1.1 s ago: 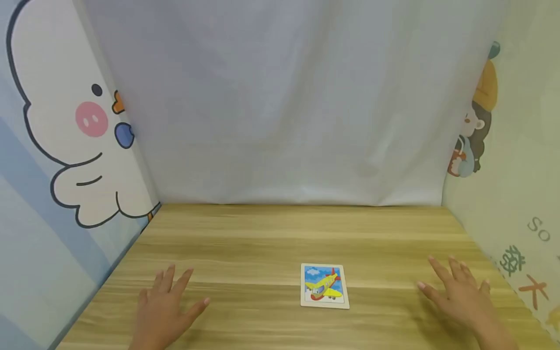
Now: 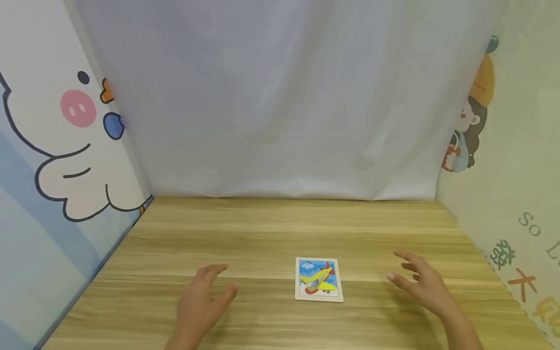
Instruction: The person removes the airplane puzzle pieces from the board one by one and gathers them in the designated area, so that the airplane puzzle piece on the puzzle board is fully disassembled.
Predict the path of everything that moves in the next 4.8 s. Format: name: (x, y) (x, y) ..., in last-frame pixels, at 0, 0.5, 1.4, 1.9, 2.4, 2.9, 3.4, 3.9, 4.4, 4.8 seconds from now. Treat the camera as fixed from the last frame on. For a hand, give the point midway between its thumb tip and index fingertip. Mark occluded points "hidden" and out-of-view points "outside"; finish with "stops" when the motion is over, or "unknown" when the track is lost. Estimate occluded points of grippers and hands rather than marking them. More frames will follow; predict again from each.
left hand: (234, 269) (256, 269) (288, 270) (300, 277) (314, 286) (318, 293) (316, 299) stops
right hand: (381, 257) (364, 259) (340, 254) (326, 253) (315, 252) (303, 252) (299, 259) stops

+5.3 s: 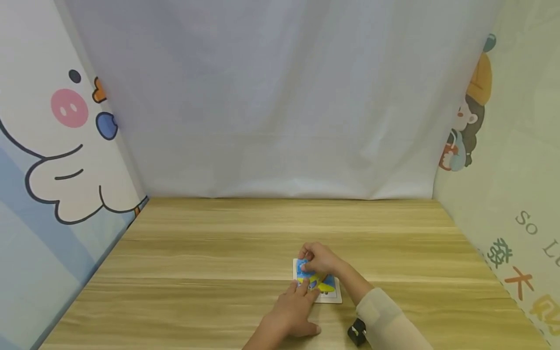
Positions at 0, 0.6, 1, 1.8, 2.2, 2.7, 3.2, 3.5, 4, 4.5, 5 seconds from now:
blue cloud puzzle piece: (302, 265) (303, 259) (306, 260) (330, 254) (339, 251) stops
left hand: (314, 302) (315, 302) (315, 301) (318, 290) (319, 295) unknown
right hand: (297, 259) (298, 250) (301, 251) (324, 245) (334, 241) (336, 239) (334, 238) (335, 238) (327, 242) (316, 250) (310, 261)

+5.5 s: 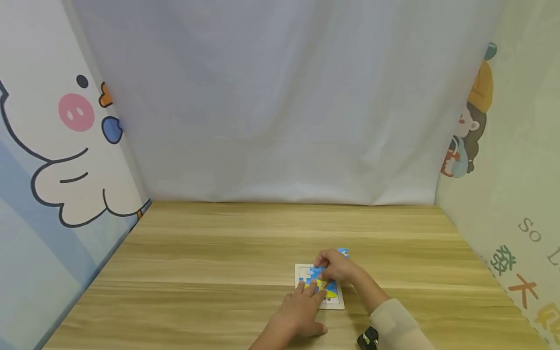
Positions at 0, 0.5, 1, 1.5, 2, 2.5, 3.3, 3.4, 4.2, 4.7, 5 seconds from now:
blue sky puzzle piece: (317, 271) (316, 272) (316, 271) (317, 270) (316, 271) (317, 269) (320, 262) (321, 264) (344, 263) (360, 254) (364, 253)
right hand: (313, 267) (313, 267) (313, 268) (313, 267) (313, 268) (315, 264) (316, 256) (317, 257) (339, 255) (355, 247) (359, 246)

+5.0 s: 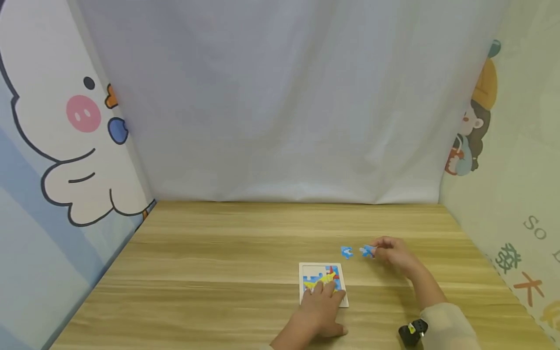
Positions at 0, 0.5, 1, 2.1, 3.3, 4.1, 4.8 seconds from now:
right hand: (363, 244) (363, 244) (362, 244) (356, 243) (332, 256) (329, 266) (329, 265)

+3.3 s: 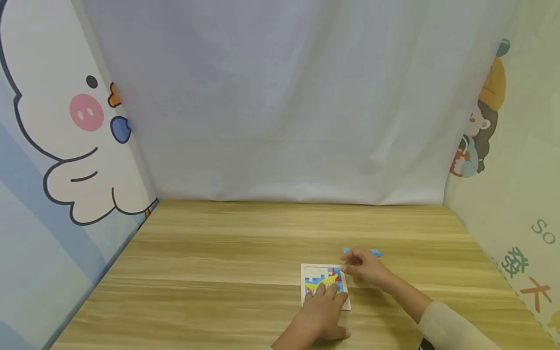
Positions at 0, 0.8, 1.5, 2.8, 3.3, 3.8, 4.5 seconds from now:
airplane tail puzzle piece: (335, 274) (335, 274) (335, 273) (335, 268) (351, 266) (365, 267) (380, 260)
right hand: (335, 258) (331, 268) (331, 267) (328, 262) (343, 260) (356, 260) (371, 252)

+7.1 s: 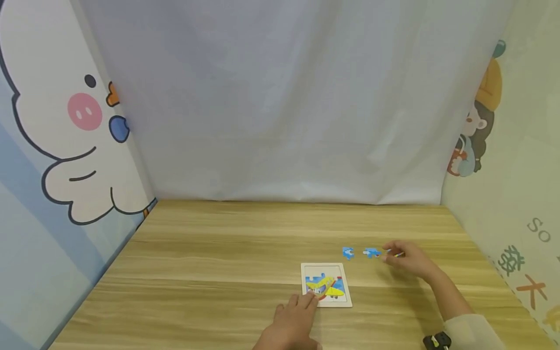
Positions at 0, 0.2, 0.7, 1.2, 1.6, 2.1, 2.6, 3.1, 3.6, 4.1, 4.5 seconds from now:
blue and yellow wing puzzle piece: (312, 283) (312, 283) (312, 283) (312, 283) (312, 283) (312, 283) (311, 282) (312, 282) (312, 281) (317, 273) (327, 273)
right hand: (374, 248) (371, 249) (362, 255) (346, 257) (330, 265) (317, 270) (311, 277) (311, 276) (313, 271) (315, 265) (324, 264)

